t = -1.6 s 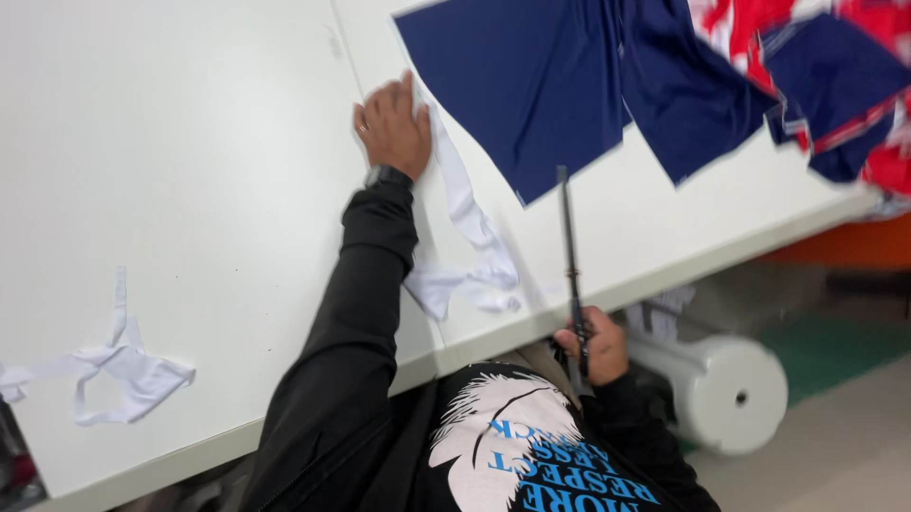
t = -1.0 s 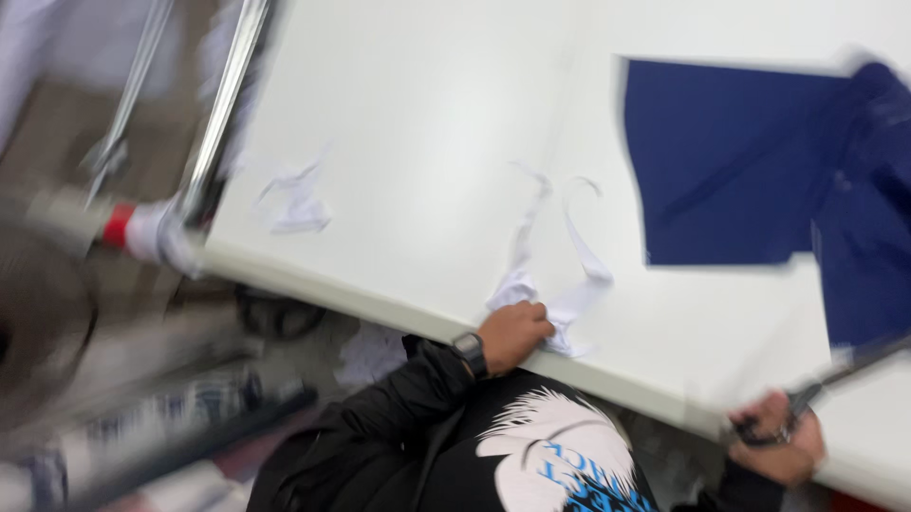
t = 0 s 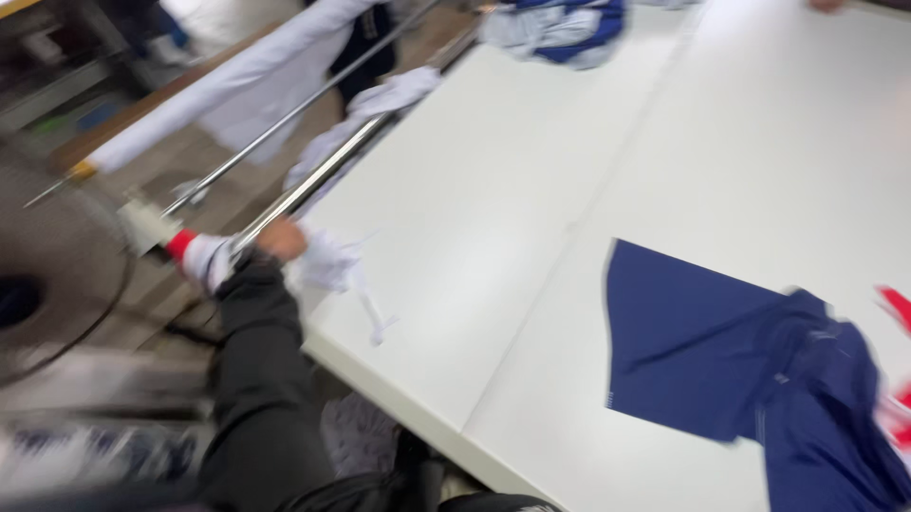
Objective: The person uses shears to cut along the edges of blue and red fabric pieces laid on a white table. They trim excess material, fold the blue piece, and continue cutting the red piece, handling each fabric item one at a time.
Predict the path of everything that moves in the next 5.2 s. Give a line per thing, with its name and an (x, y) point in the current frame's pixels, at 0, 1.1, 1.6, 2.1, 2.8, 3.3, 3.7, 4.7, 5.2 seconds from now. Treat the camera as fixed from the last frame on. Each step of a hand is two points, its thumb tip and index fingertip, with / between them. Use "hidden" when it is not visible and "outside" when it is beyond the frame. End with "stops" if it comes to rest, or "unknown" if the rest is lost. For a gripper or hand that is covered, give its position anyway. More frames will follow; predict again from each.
white fabric scrap strip: (335, 267) (320, 230) stops
navy blue fabric panel: (690, 341) (589, 319) (610, 331) (600, 350) (557, 296) (637, 250) (596, 271) (588, 306) (588, 306)
left hand: (289, 229)/(285, 221) (489, 359)/(490, 329) (606, 440)/(609, 406) (526, 309)/(524, 301) (467, 196)/(461, 197) (455, 249)/(460, 238) (462, 337)/(458, 309) (547, 359)/(543, 341) (590, 360)/(588, 352)
right hand: (721, 475)/(720, 493) outside outside unknown

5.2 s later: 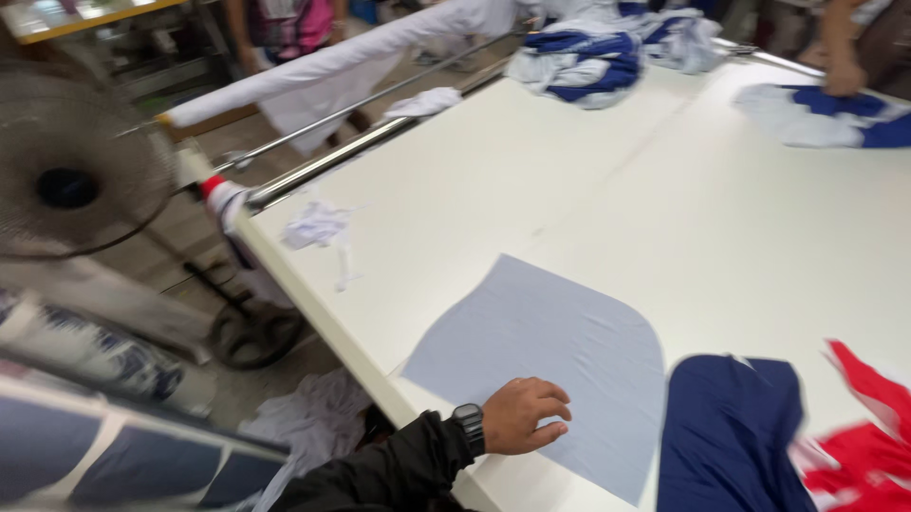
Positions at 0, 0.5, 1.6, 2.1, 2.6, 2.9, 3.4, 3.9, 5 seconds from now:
navy blue fabric panel: (730, 434) (726, 496) (816, 470) (796, 356) (726, 317) (644, 285) (675, 254) (602, 343) (593, 396)
left hand: (557, 427)/(558, 417) outside (664, 492)/(662, 487) (556, 222)/(553, 221) (526, 203)/(529, 204) (528, 178)/(538, 175) (509, 217)/(514, 212) (467, 353)/(476, 347) (438, 419)/(446, 413)
right hand: (762, 437)/(778, 446) outside outside outside (880, 388)/(879, 393) (818, 306)/(823, 315) (887, 384)/(876, 385) (705, 468)/(706, 462) outside

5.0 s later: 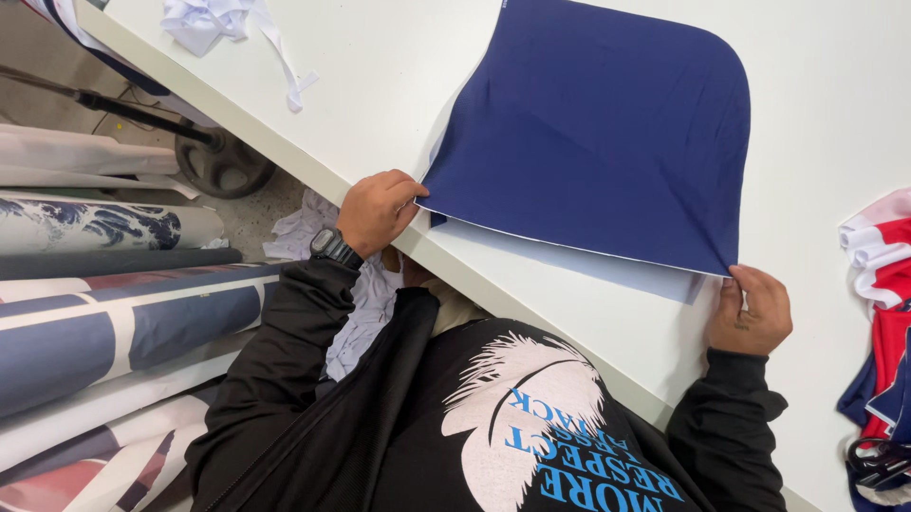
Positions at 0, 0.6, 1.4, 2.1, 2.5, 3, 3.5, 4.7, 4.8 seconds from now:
navy blue fabric panel: (584, 266) (584, 266) (584, 266) (595, 210) (626, 152) (651, 93) (595, 98) (668, 112) (647, 123)
navy blue fabric panel: (598, 135) (598, 140) (592, 126) (611, 147) (597, 61) (618, 14) (585, 5) (665, 99) (645, 109)
left hand: (414, 200)/(421, 192) (416, 209)/(420, 199) (421, 182)/(405, 171) (399, 104)/(414, 86) outside outside outside outside outside
right hand: (734, 279)/(730, 270) (712, 285)/(713, 281) (696, 288)/(704, 275) (797, 264)/(817, 242) (882, 203)/(892, 184) outside outside outside outside

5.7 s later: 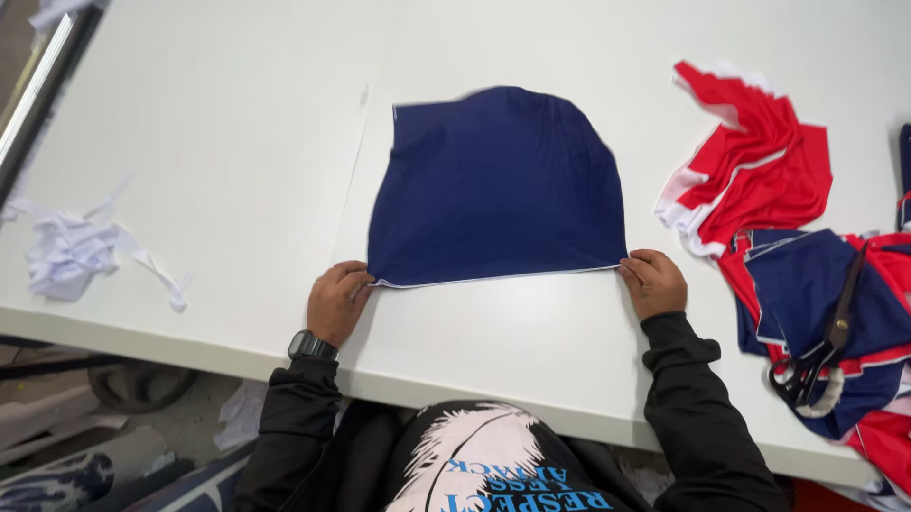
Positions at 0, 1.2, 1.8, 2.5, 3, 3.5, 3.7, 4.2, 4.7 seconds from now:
navy blue fabric panel: (498, 196) (517, 241) (516, 240) (517, 202) (537, 197) (513, 193) (527, 191) (559, 183) (545, 209)
navy blue fabric panel: (498, 192) (517, 237) (516, 237) (517, 202) (537, 197) (513, 193) (527, 191) (559, 183) (545, 209)
left hand: (371, 288)/(370, 280) (383, 210)/(376, 211) (419, 218)/(416, 209) (422, 273)/(415, 253) (418, 190)/(409, 183) (410, 199)/(420, 196) (470, 154)/(486, 146) (492, 181)/(470, 171) (436, 204)/(430, 189)
right hand: (623, 268)/(627, 260) (637, 196)/(641, 194) (588, 204)/(590, 192) (609, 243)/(620, 213) (432, 279)/(438, 256) (467, 281)/(466, 270) (546, 227)/(546, 222) (576, 228)/(597, 211) (517, 234)/(519, 223)

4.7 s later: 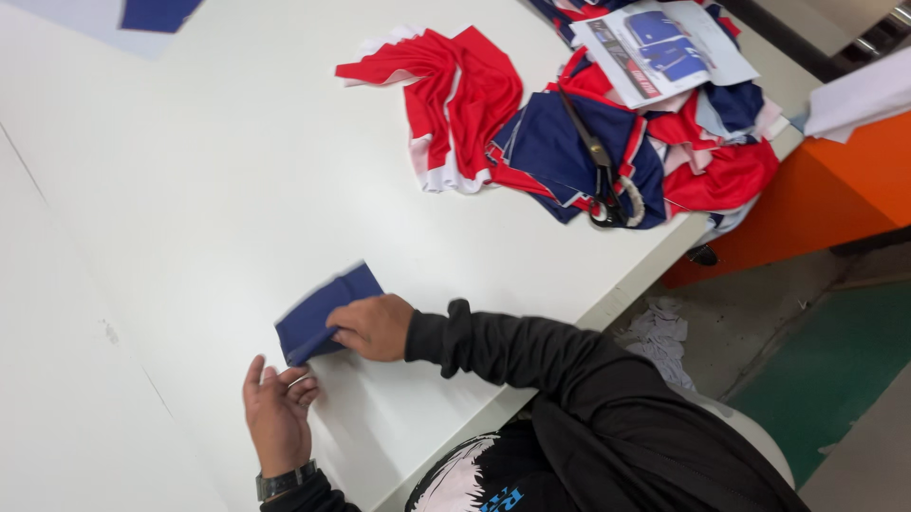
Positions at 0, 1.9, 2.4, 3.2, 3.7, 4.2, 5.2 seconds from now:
black-handled shears: (599, 159) (592, 173) (515, 250) (355, 410) (293, 501) (440, 211) (189, 354)
navy blue fabric panel: (325, 313) (496, 160) stops
navy blue fabric panel: (325, 313) (496, 160) stops
red fabric with white border: (453, 102) (279, 299) (304, 305) (264, 370) (264, 370) (287, 306) (282, 356)
left hand: (270, 372)/(265, 359) (320, 388)/(303, 373) (349, 375)/(329, 362) (349, 377)/(345, 350) (356, 364)/(355, 338) (328, 417)/(310, 416) (301, 490)/(305, 475)
right hand: (341, 337)/(336, 327) (579, 203)/(589, 192) unknown

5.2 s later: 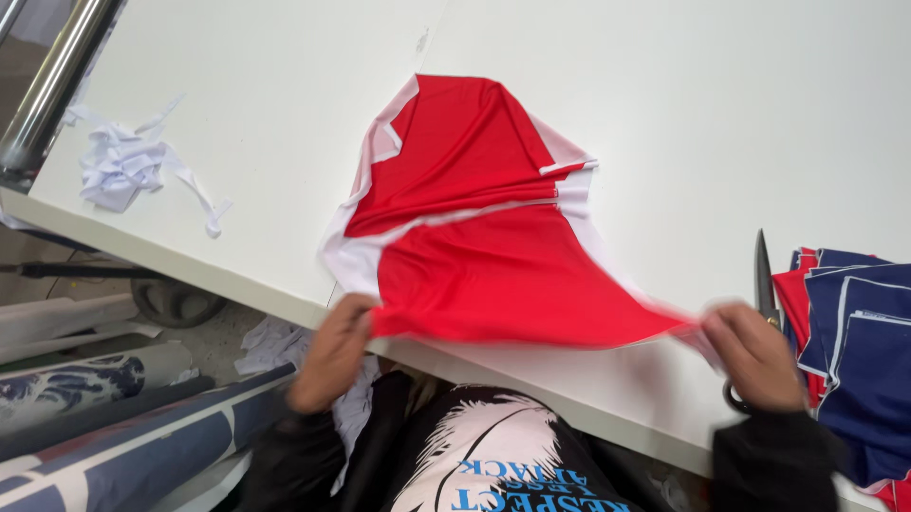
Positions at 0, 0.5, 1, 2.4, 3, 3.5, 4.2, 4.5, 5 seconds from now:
red fabric with white border: (477, 228) (514, 273) (608, 52) (533, 89) (539, 110) (533, 123) stops
left hand: (372, 313)/(382, 305) (345, 130)/(347, 141) (220, 103)/(238, 106) (449, 317)/(441, 282) (445, 322)/(438, 295) (413, 319)/(404, 292) (405, 318)/(392, 282) (410, 321)/(397, 286) (414, 319)/(406, 294)
right hand: (710, 325)/(713, 327) (699, 218)/(696, 215) unknown

